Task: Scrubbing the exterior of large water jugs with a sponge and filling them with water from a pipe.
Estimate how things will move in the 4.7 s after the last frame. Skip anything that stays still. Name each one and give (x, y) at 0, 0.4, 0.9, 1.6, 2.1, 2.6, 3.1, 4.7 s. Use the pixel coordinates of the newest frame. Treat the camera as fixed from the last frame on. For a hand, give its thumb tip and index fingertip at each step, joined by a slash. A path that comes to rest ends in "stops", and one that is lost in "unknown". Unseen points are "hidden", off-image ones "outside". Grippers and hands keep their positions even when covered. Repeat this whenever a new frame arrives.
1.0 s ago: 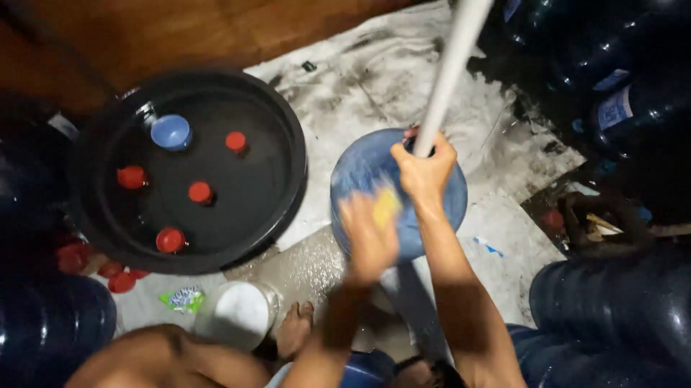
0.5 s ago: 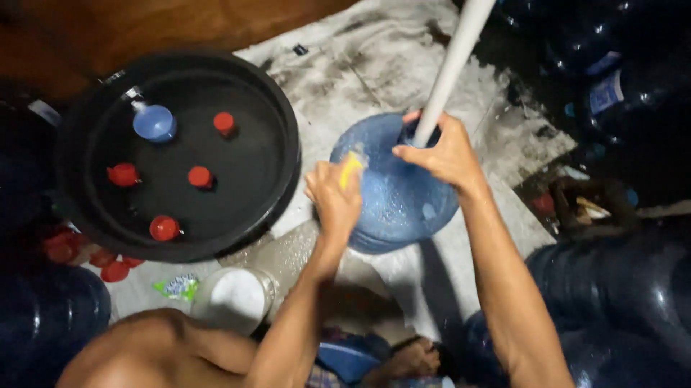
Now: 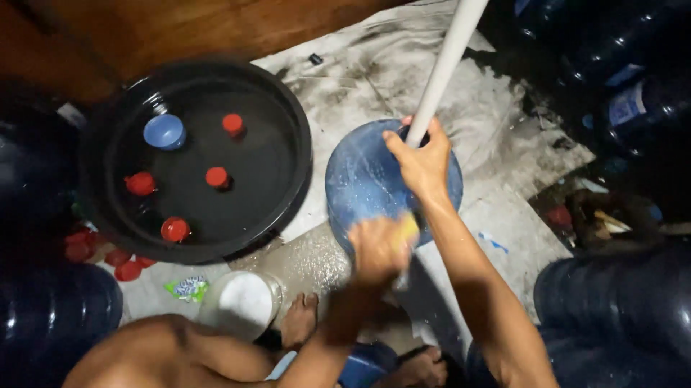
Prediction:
translucent blue water jug: (391, 189) (393, 193) (380, 187) (377, 178) (383, 158) (374, 172) (402, 186) (394, 193)
yellow sponge: (406, 230) (338, 170) (248, 288) hidden hidden hidden hidden hidden
small blue plastic cup: (164, 131) (164, 131) (164, 131) (164, 131) (161, 146) (203, 161) (393, 66) (299, 121)
white pipe with blue brush tip: (445, 67) (460, 72) (443, 89) (456, 129) (487, 68) (402, 64) (445, 74) (450, 82)
left hand: (404, 218)/(389, 208) (348, 180)/(345, 178) (242, 282)/(238, 281) (146, 157)/(170, 171) (161, 190)/(138, 200) (236, 185)/(234, 176) (392, 95)/(382, 71) (302, 144)/(303, 133)
right hand: (386, 130)/(405, 117) (391, 139)/(405, 128) (396, 126)/(408, 117) (420, 133)/(434, 121) (404, 119)/(423, 103) (374, 95)/(392, 85) (394, 119)/(419, 98) (433, 115)/(418, 112)

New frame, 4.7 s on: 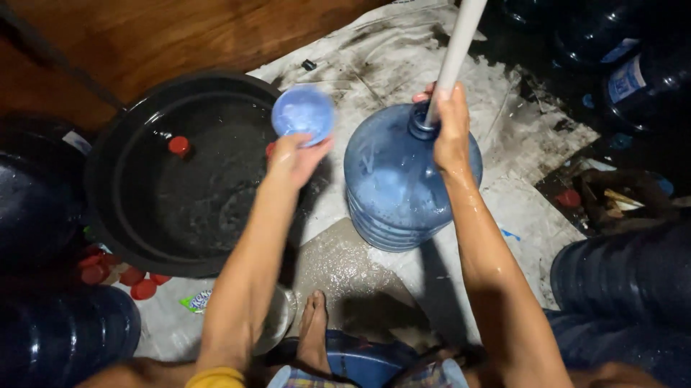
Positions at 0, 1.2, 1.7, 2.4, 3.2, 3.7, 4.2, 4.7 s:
translucent blue water jug: (408, 176) (351, 206) (344, 209) (333, 213) (340, 197) (326, 201) (373, 156) (321, 205)
small blue plastic cup: (302, 115) (182, 175) stops
white pipe with blue brush tip: (457, 54) (288, 57) outside outside (232, 339) (229, 286) (126, 384) outside
left hand: (308, 138)/(308, 127) (322, 97)/(332, 75) outside (289, 270)/(287, 286) (271, 242)/(270, 271) (249, 276)/(248, 305) (118, 314)/(137, 315) (282, 195)/(270, 168)
right hand: (443, 90)/(425, 89) (301, 149)/(321, 126) unknown

